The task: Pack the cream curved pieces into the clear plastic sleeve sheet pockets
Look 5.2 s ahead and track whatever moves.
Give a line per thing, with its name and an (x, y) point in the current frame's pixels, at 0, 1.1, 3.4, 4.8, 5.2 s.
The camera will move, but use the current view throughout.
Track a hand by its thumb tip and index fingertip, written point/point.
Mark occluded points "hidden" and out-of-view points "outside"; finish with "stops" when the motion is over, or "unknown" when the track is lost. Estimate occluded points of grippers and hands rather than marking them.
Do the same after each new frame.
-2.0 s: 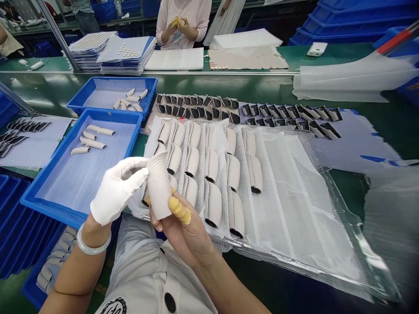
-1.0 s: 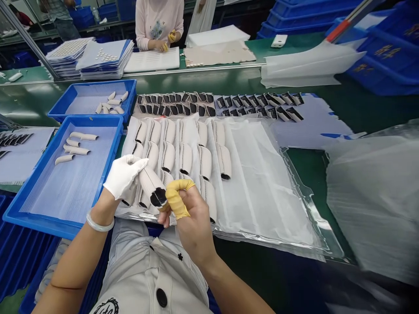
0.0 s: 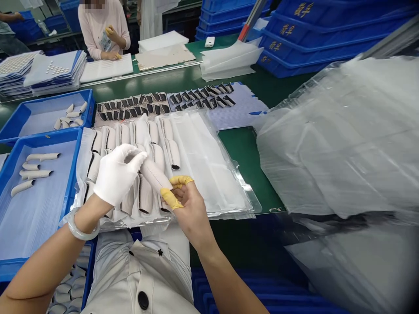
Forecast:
cream curved shell, joined pair: (156, 177) (182, 183) hidden hidden hidden
cream curved piece, black inside: (42, 174) (42, 174) (42, 174) (43, 174) (47, 199)
left hand: (142, 154)/(140, 155) (167, 174)/(167, 174) (46, 180)/(46, 178) (37, 164)/(42, 167) (43, 192)/(55, 188)
right hand: (162, 186)/(170, 184) (186, 203)/(180, 198) (117, 174)/(117, 170) (88, 197)/(80, 187) (58, 206)/(48, 190)

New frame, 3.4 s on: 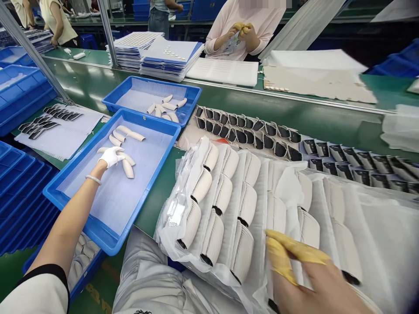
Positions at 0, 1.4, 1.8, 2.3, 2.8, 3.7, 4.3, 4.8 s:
cream curved piece, black inside: (128, 159) (133, 154) (155, 202) (191, 212) (198, 215) (198, 255) (210, 252) (219, 267)
cream curved piece, black inside: (128, 169) (128, 169) (128, 169) (123, 184) (118, 186) (116, 174) stops
left hand: (125, 155)/(124, 153) (133, 142)/(133, 145) (139, 181)/(141, 177) (122, 180)/(122, 175) (114, 185)/(117, 183) (175, 244)/(189, 261) (220, 263)/(190, 192) (222, 248)/(193, 195)
right hand: (269, 243)/(268, 236) (198, 232)/(196, 215) (161, 218)/(162, 195) (200, 228)/(196, 205) (206, 230)/(203, 210) (214, 298)/(189, 236) outside/(204, 242) outside/(211, 253)

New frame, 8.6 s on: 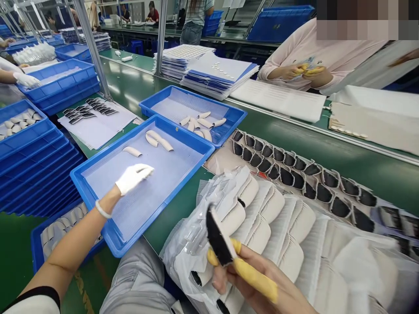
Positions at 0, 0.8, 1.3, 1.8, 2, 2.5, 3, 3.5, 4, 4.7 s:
cream curved piece, black inside: (220, 235) (228, 249) (233, 259) outside outside outside outside outside outside outside
cream curved piece, black inside: (151, 140) (171, 176) (212, 255) outside outside outside outside (240, 308) outside outside

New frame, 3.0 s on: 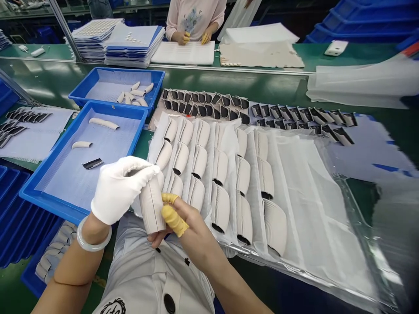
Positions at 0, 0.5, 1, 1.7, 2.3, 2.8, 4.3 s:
cream curved piece, black inside: (157, 202) (160, 192) (162, 204) (174, 208) (170, 205) (167, 202) (163, 202)
cream curved piece, black inside: (149, 207) (152, 192) (146, 201) (153, 203) (159, 204) hidden (156, 207)
left hand: (153, 168)/(153, 171) (166, 193)/(158, 165) (150, 162)/(157, 171) (179, 218)/(171, 166) (166, 166)/(159, 166) (173, 179)/(162, 162) (159, 175)/(158, 169)
right hand: (160, 199)/(149, 202) (151, 221)/(145, 192) (175, 214)/(153, 214) (187, 212)/(158, 219) (174, 202)/(150, 212) (176, 201)/(156, 208) (151, 216)/(155, 200)

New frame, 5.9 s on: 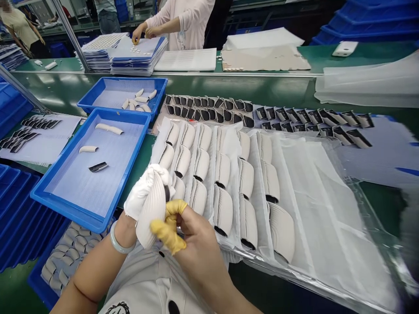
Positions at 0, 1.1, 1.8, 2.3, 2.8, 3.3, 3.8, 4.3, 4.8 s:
cream curved piece, black inside: (153, 212) (145, 213) (151, 200) (162, 194) (164, 201) (169, 194) (178, 195) (282, 217) (335, 205)
cream curved piece, black inside: (166, 190) hidden hidden (150, 200) (155, 207) (159, 196) (171, 197) (269, 216) (318, 201)
right hand: (152, 216)/(165, 229) (158, 213)/(147, 226) (144, 226)/(152, 202) (176, 204)/(167, 186) (160, 207)/(150, 198) (189, 195)/(180, 197) (195, 205)/(194, 201) (285, 234)/(264, 217) (319, 216)/(297, 208)

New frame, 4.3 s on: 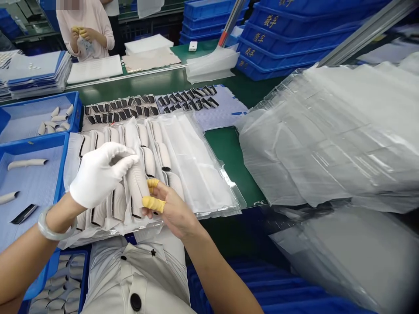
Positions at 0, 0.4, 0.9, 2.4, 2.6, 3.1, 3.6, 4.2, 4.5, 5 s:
cream curved piece, black inside: (141, 185) (169, 161) (175, 128) hidden hidden hidden hidden hidden hidden hidden
cream curved piece, black inside: (134, 189) (161, 163) (170, 130) hidden hidden hidden hidden hidden hidden hidden
cream curved piece, black inside: (24, 214) (24, 214) (24, 214) (24, 214) (24, 214) (20, 218) (28, 185) (56, 168) (50, 169) (39, 173)
cream curved piece, black inside: (8, 198) (8, 198) hidden (11, 198) (17, 197) (9, 230) (24, 244) stops
cream curved piece, black inside: (37, 162) (37, 162) (37, 162) (37, 162) (37, 162) (37, 162) (37, 162) (37, 162) (46, 165) (26, 190)
cream curved piece, black inside: (17, 164) (17, 164) (17, 164) (17, 164) (17, 164) (17, 164) (17, 164) (37, 168) (32, 170) (6, 177)
left hand: (133, 157)/(130, 157) (166, 138)/(164, 140) (172, 113)/(170, 114) (10, 198)/(7, 197) (17, 196)/(15, 197) outside/(5, 235) (26, 185)/(32, 187) (44, 168)/(42, 165) (38, 167)/(40, 168) (19, 183)/(27, 186)
right hand: (139, 198)/(141, 189) (163, 172)/(163, 171) (183, 139)/(184, 133) unknown

